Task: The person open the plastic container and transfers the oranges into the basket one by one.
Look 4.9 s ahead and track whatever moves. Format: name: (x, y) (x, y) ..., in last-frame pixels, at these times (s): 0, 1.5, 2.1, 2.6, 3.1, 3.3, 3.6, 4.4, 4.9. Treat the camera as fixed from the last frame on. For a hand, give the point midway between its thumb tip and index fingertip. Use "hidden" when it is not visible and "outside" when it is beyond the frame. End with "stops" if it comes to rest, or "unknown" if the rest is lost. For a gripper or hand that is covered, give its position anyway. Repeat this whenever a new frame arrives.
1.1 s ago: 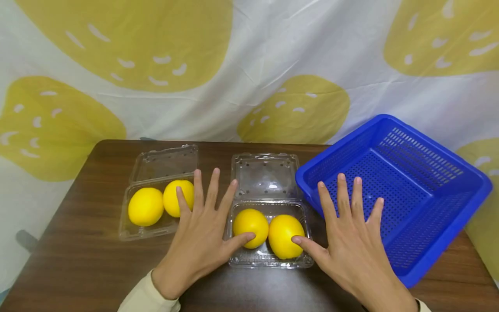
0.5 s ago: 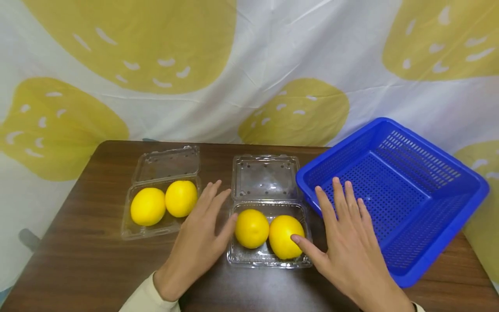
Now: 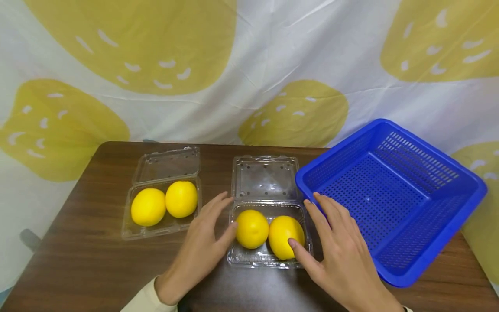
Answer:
left hand: (239, 208) (238, 223) (237, 226) (237, 225) (236, 227) (236, 229) (238, 231) stops
right hand: (299, 217) (283, 230) (278, 231) (271, 228) (263, 228) (258, 227) (252, 228) stops

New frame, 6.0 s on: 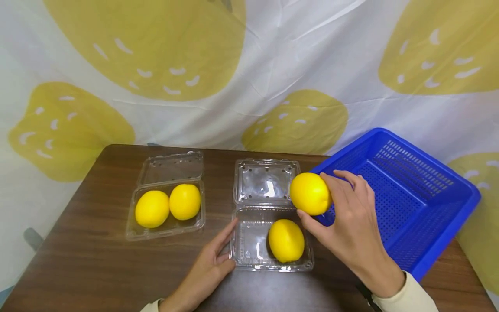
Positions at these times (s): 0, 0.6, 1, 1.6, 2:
yellow citrus fruit: (310, 193) (342, 194) (350, 193) (350, 188) (347, 190)
right hand: (310, 192) (340, 192) (347, 191) (347, 186) (344, 187)

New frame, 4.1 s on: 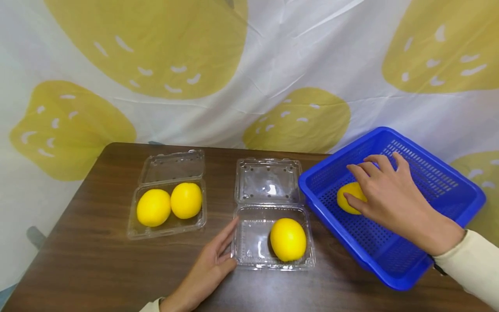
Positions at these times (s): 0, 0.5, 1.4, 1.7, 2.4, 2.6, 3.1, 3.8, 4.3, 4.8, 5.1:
yellow citrus fruit: (353, 198) (367, 209) stops
yellow citrus fruit: (288, 239) (288, 239) (288, 239) (288, 239) (287, 238) (287, 236) (285, 236) (282, 236) (282, 236) (281, 237) (278, 237)
right hand: (345, 180) (333, 180) (299, 212) (290, 227) (283, 232) (283, 231) (280, 230) (278, 230) stops

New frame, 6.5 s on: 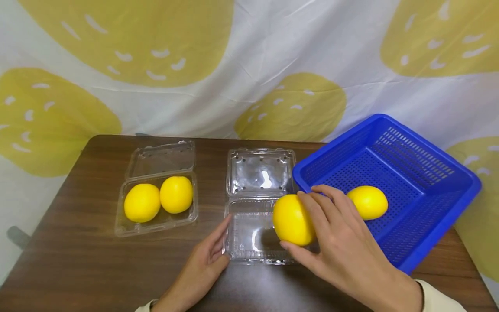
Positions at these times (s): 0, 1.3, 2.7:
yellow citrus fruit: (294, 220) (322, 198) (349, 167)
right hand: (292, 214) (318, 195) (346, 166)

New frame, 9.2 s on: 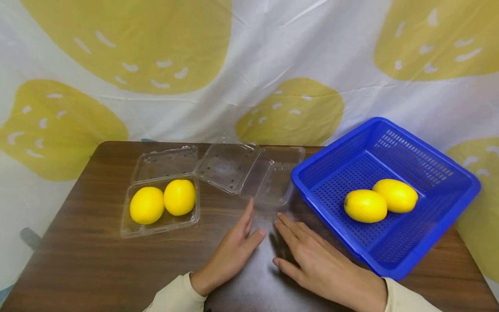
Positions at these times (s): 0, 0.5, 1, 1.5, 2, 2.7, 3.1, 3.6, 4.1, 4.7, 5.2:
clear plastic clamshell container with two yellow fruits: (163, 191) (163, 191) (163, 191) (163, 191) (163, 191) (163, 191) (163, 191) (156, 195) (154, 189) (152, 201) (157, 229)
left hand: (261, 208) (245, 215) (194, 217) (164, 201) (147, 187) (137, 188) (140, 191) (130, 187) (129, 183) (125, 194) (127, 213)
right hand: (276, 235) (276, 235) (271, 232) (255, 220) (233, 203) (217, 198) (201, 201) (198, 207) (197, 207) (196, 215) (203, 235)

